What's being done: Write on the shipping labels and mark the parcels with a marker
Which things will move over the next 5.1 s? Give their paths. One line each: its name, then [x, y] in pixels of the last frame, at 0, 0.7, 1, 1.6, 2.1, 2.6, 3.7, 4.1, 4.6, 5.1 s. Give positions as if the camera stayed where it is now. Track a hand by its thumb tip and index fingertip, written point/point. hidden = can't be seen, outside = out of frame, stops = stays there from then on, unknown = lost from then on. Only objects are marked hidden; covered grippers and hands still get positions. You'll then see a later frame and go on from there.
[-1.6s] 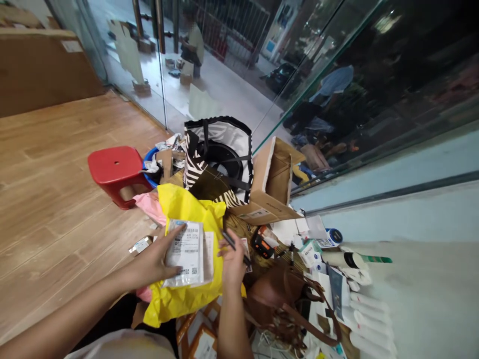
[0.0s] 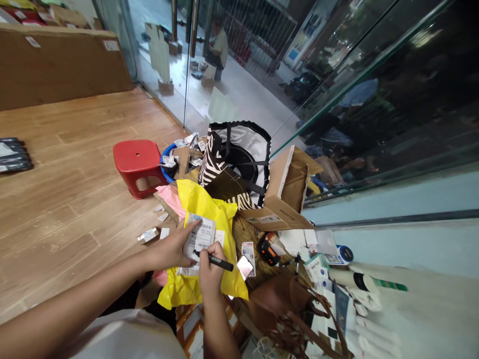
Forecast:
black marker: [216, 261] [218, 260] [228, 260] [225, 263] [224, 258] [223, 273] [221, 273] [223, 274] [223, 272] [246, 281]
small silver-white labelled pouch: [199, 240] [200, 240] [199, 241] [201, 231] [197, 211] [195, 210] stops
left hand: [190, 260]/[199, 220] [191, 260]/[201, 219] [191, 260]/[200, 219] [197, 248]/[197, 211] [190, 239]/[197, 221] [187, 240]/[196, 218] [187, 238]/[195, 218] [187, 238]/[196, 219] [188, 238]/[196, 219] [190, 234]/[196, 214]
right hand: [206, 249]/[207, 260] [209, 249]/[210, 259] [217, 246]/[218, 256] [209, 246]/[216, 250] [219, 244]/[209, 246] [211, 261]/[213, 271] [211, 261]/[214, 272] [211, 262]/[214, 272] [213, 261]/[215, 270] [241, 266]/[237, 272]

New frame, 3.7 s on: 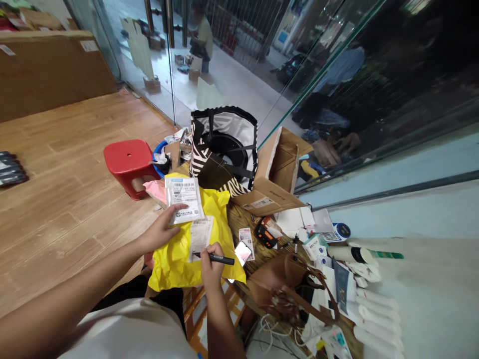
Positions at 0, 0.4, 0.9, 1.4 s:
black marker: [216, 257] [217, 258] [217, 256] [240, 262]
right hand: [205, 247]/[208, 257] [205, 248]/[208, 257] [207, 247]/[210, 255] [234, 248]/[232, 255]

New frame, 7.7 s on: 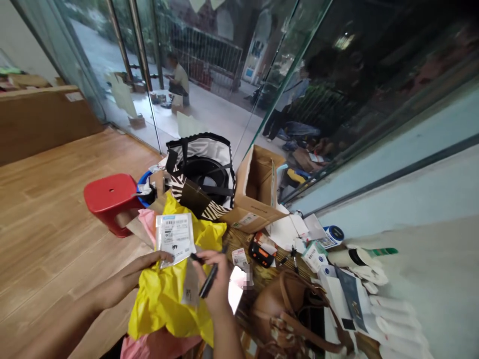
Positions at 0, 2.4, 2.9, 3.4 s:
small silver-white labelled pouch: [175, 238] [183, 239] [230, 273] [201, 276]
yellow mailer bag: [176, 274] [188, 279] [182, 273] [187, 274]
left hand: [154, 268]/[169, 258] [173, 264]/[166, 265] [166, 261]/[149, 262] [171, 259]/[153, 262]
right hand: [198, 260]/[206, 263] [180, 255]/[193, 244] [224, 285]/[223, 284] [179, 319]/[193, 282]

